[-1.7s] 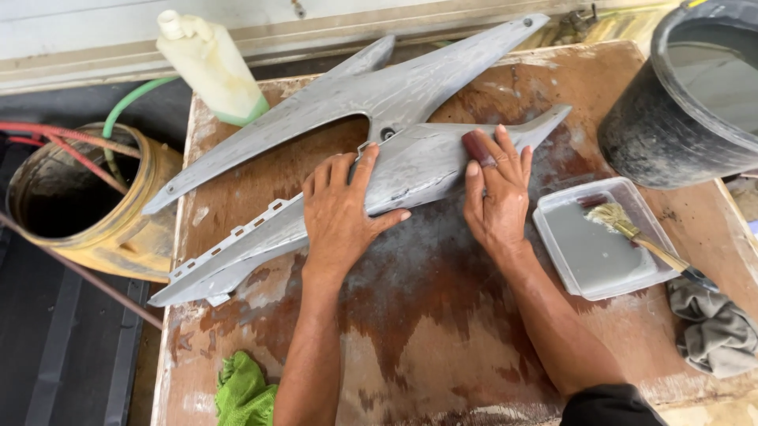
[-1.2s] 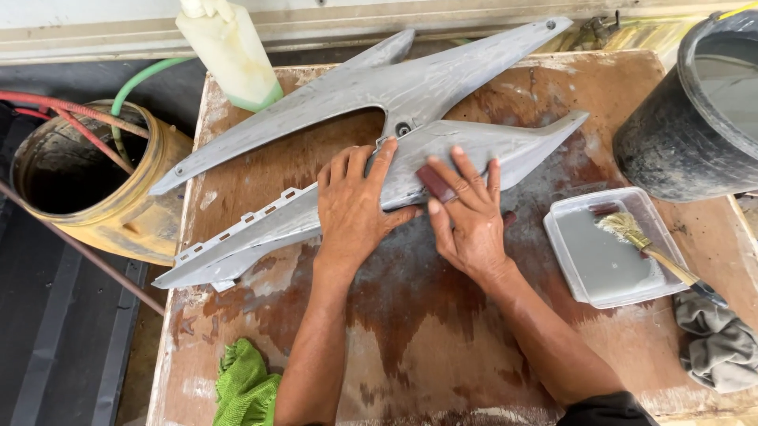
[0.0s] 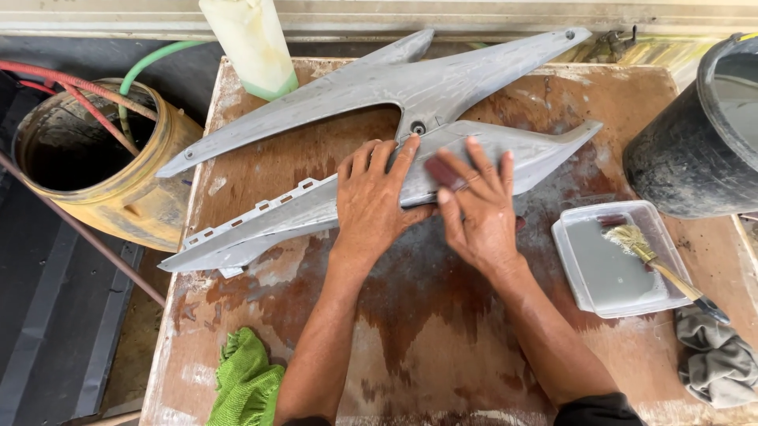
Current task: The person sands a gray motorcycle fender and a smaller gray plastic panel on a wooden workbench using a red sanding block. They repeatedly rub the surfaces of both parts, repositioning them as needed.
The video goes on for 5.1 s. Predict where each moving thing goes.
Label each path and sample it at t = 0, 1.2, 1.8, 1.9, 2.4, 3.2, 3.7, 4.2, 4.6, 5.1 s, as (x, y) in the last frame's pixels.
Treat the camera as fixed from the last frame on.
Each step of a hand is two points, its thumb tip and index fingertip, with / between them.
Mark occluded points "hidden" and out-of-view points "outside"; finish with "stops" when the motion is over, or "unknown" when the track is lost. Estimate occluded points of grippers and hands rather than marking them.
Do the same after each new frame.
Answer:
gray plastic panel with slotted tabs: (415, 173) (410, 171) (406, 171) (406, 168) (408, 170) (411, 169) (415, 167) (418, 168) (425, 167) (437, 159)
dark red sandpaper roll: (442, 172) (442, 166) (426, 174) (420, 182) (466, 153) (462, 158) (474, 149) (524, 133) (535, 135) (544, 135)
left hand: (430, 215)/(413, 139) (431, 211)/(395, 123) (428, 204)/(390, 119) (424, 203)/(389, 117) (433, 212)/(394, 121) (432, 213)/(398, 122) (436, 212)/(407, 130) (436, 210)/(411, 134) (437, 208)/(414, 136) (446, 200)/(416, 138)
right hand: (438, 187)/(429, 164) (439, 181)/(431, 156) (428, 191)/(414, 165) (421, 198)/(409, 178) (461, 172)/(453, 148) (456, 174)/(451, 147) (471, 165)/(461, 149) (517, 151)/(515, 126) (528, 152)/(525, 129) (537, 150)/(533, 129)

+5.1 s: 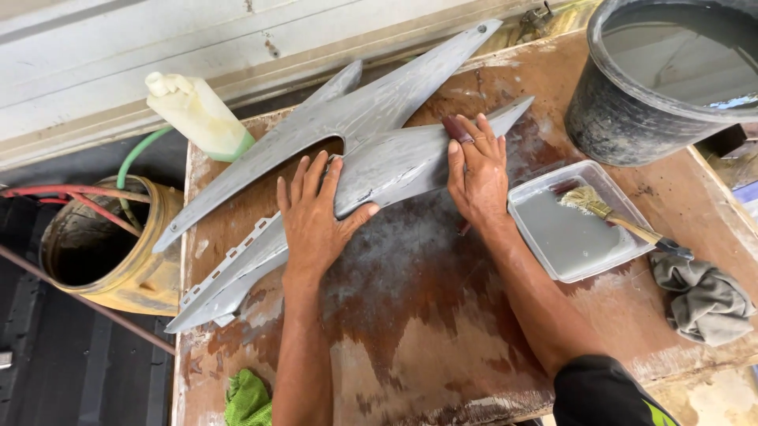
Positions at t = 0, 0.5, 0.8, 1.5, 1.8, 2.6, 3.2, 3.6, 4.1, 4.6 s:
gray plastic panel with slotted tabs: (362, 175) (369, 173) (374, 169) (349, 181) (345, 186) (328, 201) (350, 191) stops
dark red sandpaper roll: (456, 129) (460, 126) (459, 126) (447, 132) (448, 132) (412, 150) (378, 178) (373, 167) (371, 178) (374, 186)
left hand: (380, 210)/(340, 161) (423, 190)/(414, 146) (395, 204)/(372, 156) (379, 210)/(343, 164) (370, 213)/(343, 167) (346, 238)/(292, 187) (374, 218)/(321, 174) stops
right hand: (453, 144)/(446, 125) (455, 141)/(451, 121) (455, 140)/(450, 125) (442, 150)/(439, 131) (443, 149)/(439, 132) (409, 167)/(401, 146) (378, 188)/(373, 175) (372, 182)/(363, 162) (370, 191)/(361, 173) (371, 195)/(362, 179)

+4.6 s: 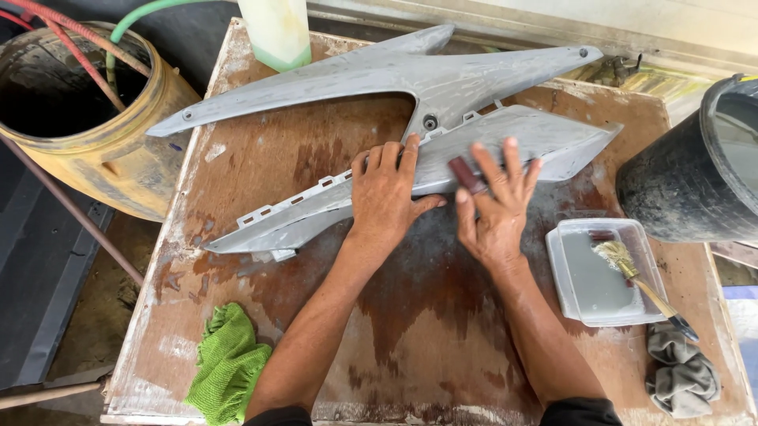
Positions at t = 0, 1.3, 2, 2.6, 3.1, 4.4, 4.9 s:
dark red sandpaper roll: (464, 174) (473, 168) (475, 160) (455, 170) (422, 195) (426, 188) (442, 183)
left hand: (438, 205)/(414, 138) (442, 204)/(418, 139) (398, 217)/(387, 143) (401, 212)/(393, 144) stops
right hand: (459, 183)/(453, 162) (468, 175)/(464, 154) (469, 174)/(465, 152) (450, 184)/(446, 163) (418, 205)/(413, 186) (422, 198)/(416, 181) (439, 192)/(432, 173)

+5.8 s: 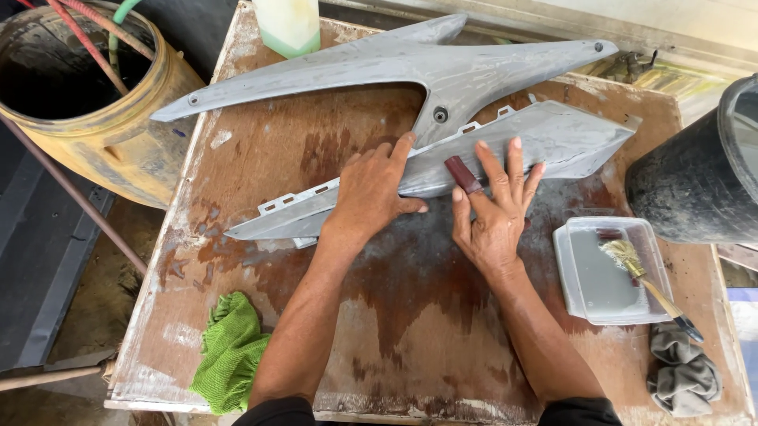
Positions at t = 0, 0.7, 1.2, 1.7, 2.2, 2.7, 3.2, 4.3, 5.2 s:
gray plastic panel with slotted tabs: (429, 166) (428, 166) (430, 167) (433, 167) (436, 167) (435, 166) (434, 168) (435, 164) (448, 142)
dark red sandpaper roll: (462, 174) (454, 177) (458, 179) (470, 177) (517, 161) (525, 158) (468, 179) (509, 154) (513, 193)
left hand: (415, 208)/(409, 136) (414, 207)/(409, 135) (417, 207)/(410, 135) (418, 208)/(410, 135) (422, 212)/(411, 138) (422, 210)/(412, 136) (420, 213)/(413, 136) (423, 207)/(408, 128) (431, 196)/(425, 133)
right hand: (459, 186)/(451, 166) (451, 188)/(445, 167) (453, 187)/(448, 169) (467, 185)/(461, 165) (509, 174)/(507, 151) (517, 170)/(517, 144) (464, 189)/(458, 168) (500, 168)/(499, 147) (504, 206)/(497, 185)

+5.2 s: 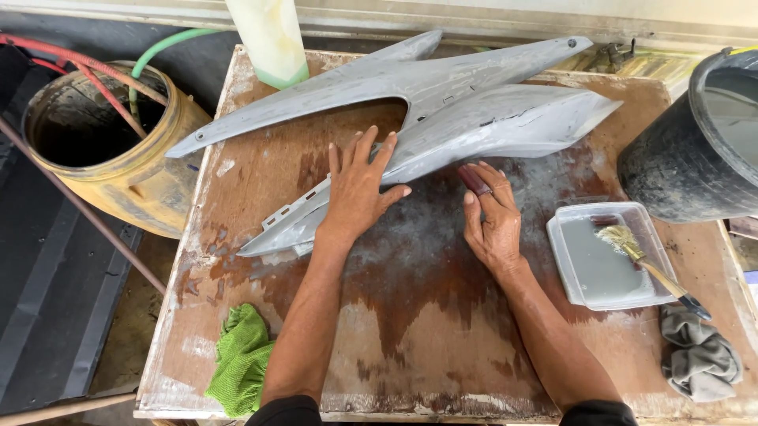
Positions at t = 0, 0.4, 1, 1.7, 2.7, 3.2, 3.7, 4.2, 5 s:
gray plastic panel with slotted tabs: (426, 144) (407, 145) (407, 145) (407, 145) (391, 147) (395, 154) (399, 153) stops
dark red sandpaper roll: (474, 179) (510, 185) hidden hidden (390, 139) (384, 154) (364, 182) (367, 174) (345, 192)
left hand: (406, 193)/(392, 136) (436, 188)/(425, 141) (563, 253)/(557, 248) (568, 253)/(566, 247) (312, 156)/(312, 171) (316, 150)/(318, 173) (315, 153)/(318, 172) (316, 153)/(326, 162) (318, 155)/(328, 159)
right hand: (466, 191)/(459, 174) (502, 198)/(499, 188) (577, 265)/(583, 269) (579, 276)/(580, 285) (382, 154)/(383, 143) (378, 168)/(373, 143) (360, 191)/(356, 176) (363, 187)/(359, 168) (342, 201)/(339, 185)

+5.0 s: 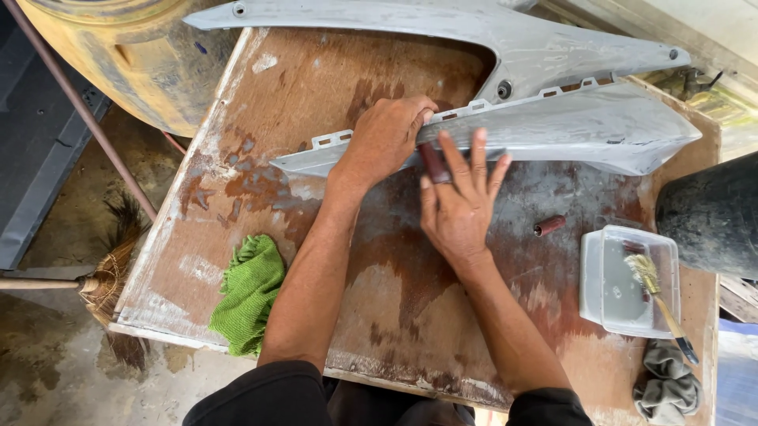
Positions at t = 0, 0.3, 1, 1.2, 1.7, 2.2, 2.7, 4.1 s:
gray plastic panel with slotted tabs: (481, 131) (482, 133) (490, 129) (492, 127) (503, 136) (499, 140) (494, 141) (502, 138)
dark red sandpaper roll: (434, 162) (428, 162) (547, 141) (509, 153) (585, 153) (493, 162) (433, 171) (493, 165)
left hand: (427, 110)/(432, 118) (427, 111)/(432, 119) (453, 133)/(438, 115) (461, 142)/(442, 116) (456, 149)/(452, 117) (436, 131)/(458, 127) (437, 129)/(460, 120) (451, 108)/(454, 117)
right hand: (428, 170)/(428, 151) (419, 175)/(419, 149) (526, 157)/(537, 129) (497, 168)/(502, 143) (566, 163)/(579, 140) (480, 174)/(487, 150) (426, 182)/(430, 155) (483, 175)/(492, 148)

